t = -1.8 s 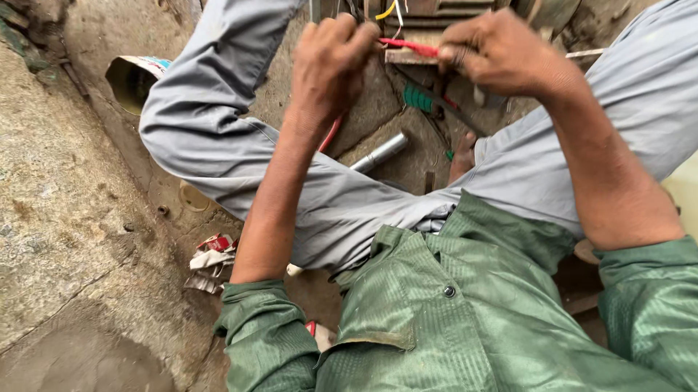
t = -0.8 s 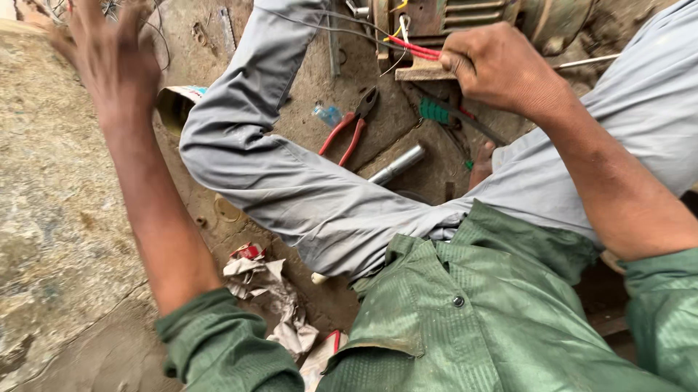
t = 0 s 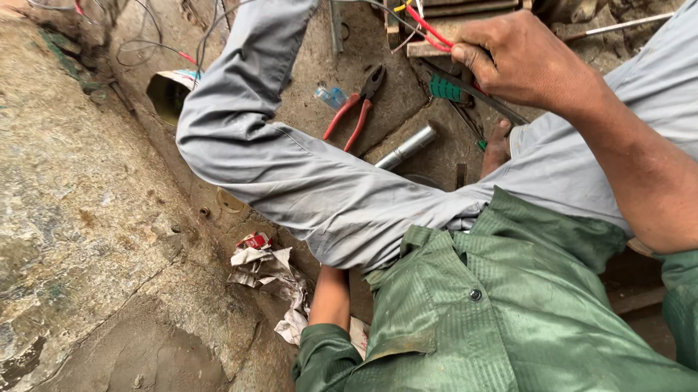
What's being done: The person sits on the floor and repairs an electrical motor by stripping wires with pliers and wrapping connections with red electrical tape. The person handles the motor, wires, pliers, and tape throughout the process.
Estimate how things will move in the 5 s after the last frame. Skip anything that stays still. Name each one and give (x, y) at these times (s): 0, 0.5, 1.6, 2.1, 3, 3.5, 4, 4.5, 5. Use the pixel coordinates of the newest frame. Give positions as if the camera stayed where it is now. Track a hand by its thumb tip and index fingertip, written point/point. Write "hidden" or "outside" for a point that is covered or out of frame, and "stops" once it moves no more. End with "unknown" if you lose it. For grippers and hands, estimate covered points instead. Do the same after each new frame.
red electrical tape roll: hidden (152, 204) (453, 41) (461, 18) (271, 366) (315, 309) (280, 364) (249, 269) (222, 187)
red-sleeved wire leads with cylindrical end: (434, 37) (443, 34) outside (366, 46) (198, 15) (171, 2) outside (211, 10) (201, 10)
left hand: (338, 201)/(339, 197) (189, 198)/(171, 190) (431, 76)/(406, 36) (384, 66)/(392, 49) outside/(172, 4) outside/(158, 14) outside outside outside
right hand: (454, 50)/(458, 45) (463, 45)/(454, 33) (461, 36)/(431, 15) (444, 44)/(429, 7) (299, 372)/(240, 357) (307, 325)/(290, 304) (294, 375)/(258, 363) (216, 257)/(213, 228) (224, 212)/(220, 180)

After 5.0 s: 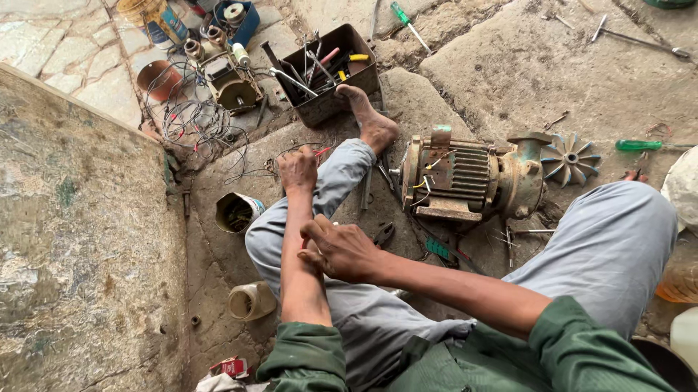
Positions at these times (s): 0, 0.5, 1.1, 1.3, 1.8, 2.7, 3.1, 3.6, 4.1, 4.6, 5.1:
red electrical tape roll: (304, 244) (298, 268) (288, 302) (294, 277) (292, 264) (300, 259) (297, 268) (291, 266) (296, 252) (305, 245) hidden
right hand: (298, 262)/(303, 240) (297, 257)/(301, 243) (293, 313)/(291, 290) (287, 276)/(290, 260) (286, 275)/(288, 257) (293, 268)/(297, 253) (293, 280)/(295, 264) (280, 274)/(282, 258) (285, 263)/(292, 245) (294, 256)/(299, 241) (292, 289)/(291, 280)

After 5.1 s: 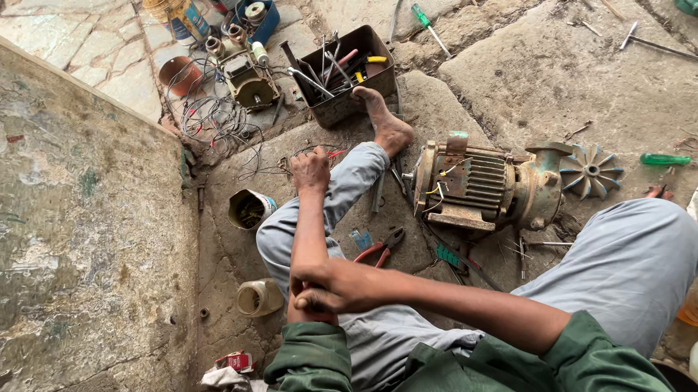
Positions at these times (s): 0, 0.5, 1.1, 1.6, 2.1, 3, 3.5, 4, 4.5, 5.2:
red electrical tape roll: hidden hidden hidden (324, 283) (327, 288) (311, 289) (365, 276) (404, 266) (432, 259) (432, 259)
red-sleeved wire leads with cylindrical end: (333, 155) (335, 156) (343, 161) (336, 155) (334, 155) (331, 156) (331, 153) (306, 153) (412, 195) (450, 204)
left hand: (318, 138)/(318, 146) (321, 135)/(320, 138) (329, 145)/(325, 137) (322, 143)/(320, 139) (321, 138)/(321, 143) (319, 141)/(319, 145) (317, 146)/(322, 142) (305, 147)/(310, 137) (428, 200)/(441, 200) (430, 192)/(437, 193)
right hand: (298, 302)/(297, 291) (290, 316)/(288, 307) (289, 250)/(295, 235) (310, 269)/(311, 262) (316, 274)/(317, 269) (304, 276)/(304, 269) (409, 259)/(407, 248) (397, 256)/(394, 230) (444, 220)/(434, 198) (459, 216)/(456, 205)

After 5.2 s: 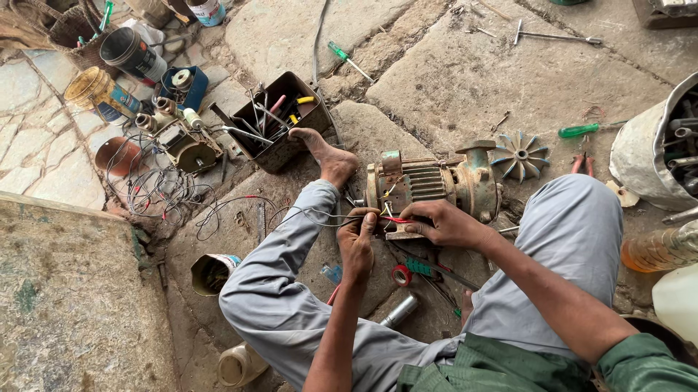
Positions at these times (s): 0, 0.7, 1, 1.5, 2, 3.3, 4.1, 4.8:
red electrical tape roll: (401, 274) (401, 274) (401, 274) (401, 274) (401, 274) (401, 274) (396, 256) (392, 238)
red-sleeved wire leads with cylindrical end: (395, 220) (383, 221) (385, 223) (391, 229) (393, 226) (388, 220) (396, 210) (386, 201)
left hand: (373, 213)/(380, 213) (363, 214)/(368, 213) (393, 239)/(393, 245) (389, 231)/(385, 227) (383, 227)/(377, 222) (370, 224)/(363, 213) (411, 273)/(410, 271) (401, 252)/(393, 246)
right hand: (406, 229)/(402, 219) (396, 227)/(391, 223) (400, 225)/(401, 221) (403, 233)/(405, 229) (404, 230)/(399, 227) (406, 221)/(409, 226) (410, 212)/(410, 214) (405, 231)/(394, 215)

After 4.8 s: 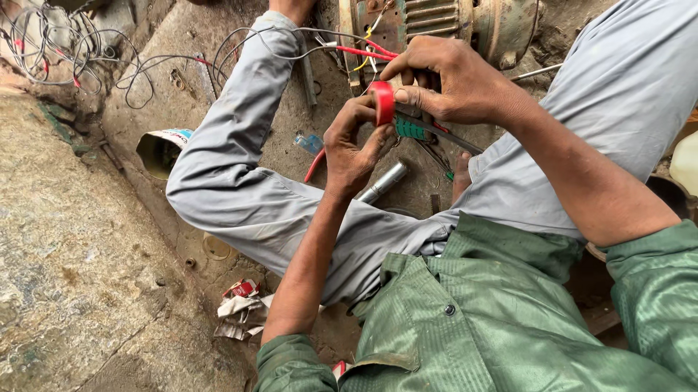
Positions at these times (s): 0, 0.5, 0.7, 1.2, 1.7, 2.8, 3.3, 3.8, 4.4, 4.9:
red electrical tape roll: (382, 103) (369, 101) (382, 114) (410, 126) (440, 141) (378, 109) (373, 102) (370, 97) (367, 103) (369, 120)
red-sleeved wire leads with cylindrical end: (373, 52) (362, 52) (356, 69) (366, 60) (384, 53) (357, 65) (356, 58) (357, 54) (353, 60) (349, 74)
left hand: (394, 127)/(383, 119) (378, 125)/(374, 112) (374, 125)/(376, 114) (397, 148)/(417, 132) (423, 145)/(428, 141) (373, 136)/(344, 78) (373, 122)/(371, 101) (371, 121)/(372, 106) (367, 119)/(359, 115) (356, 127)/(362, 102)
right hand: (400, 99)/(384, 74) (385, 108)/(374, 76) (384, 116)/(368, 93) (391, 106)/(380, 81) (405, 94)/(390, 75) (387, 135)/(370, 84) (385, 126)/(372, 81) (383, 124)/(370, 78) (373, 125)/(366, 80) (385, 140)/(363, 97)

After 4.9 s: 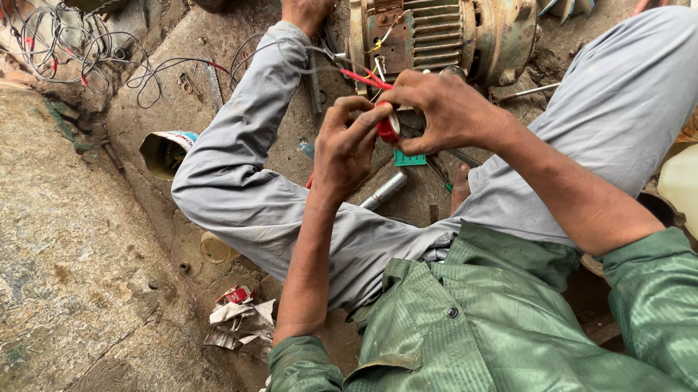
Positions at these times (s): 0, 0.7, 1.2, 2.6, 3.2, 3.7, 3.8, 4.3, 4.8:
red electrical tape roll: (388, 124) (389, 92) (382, 99) (373, 82) (383, 121) (367, 79) (377, 72) (376, 97) (367, 77)
red-sleeved wire leads with cylindrical end: (371, 81) (367, 98) (369, 100) (352, 110) (366, 106) (354, 105) (359, 93) (358, 100) (356, 101)
left hand: (376, 130)/(385, 106) (389, 113)/(380, 93) (385, 118)/(375, 105) (364, 106)/(364, 102) (384, 129)/(383, 136) (355, 109)/(359, 121) (365, 122)/(356, 100) (378, 115)/(375, 129) (350, 101)/(354, 102)
right hand: (401, 144)/(382, 103) (405, 101)/(385, 63) (395, 97)/(390, 84) (385, 105)/(377, 93) (391, 102)/(399, 101) (379, 103)/(385, 101) (385, 90)/(398, 104) (382, 95)/(394, 99) (372, 105)/(389, 102)

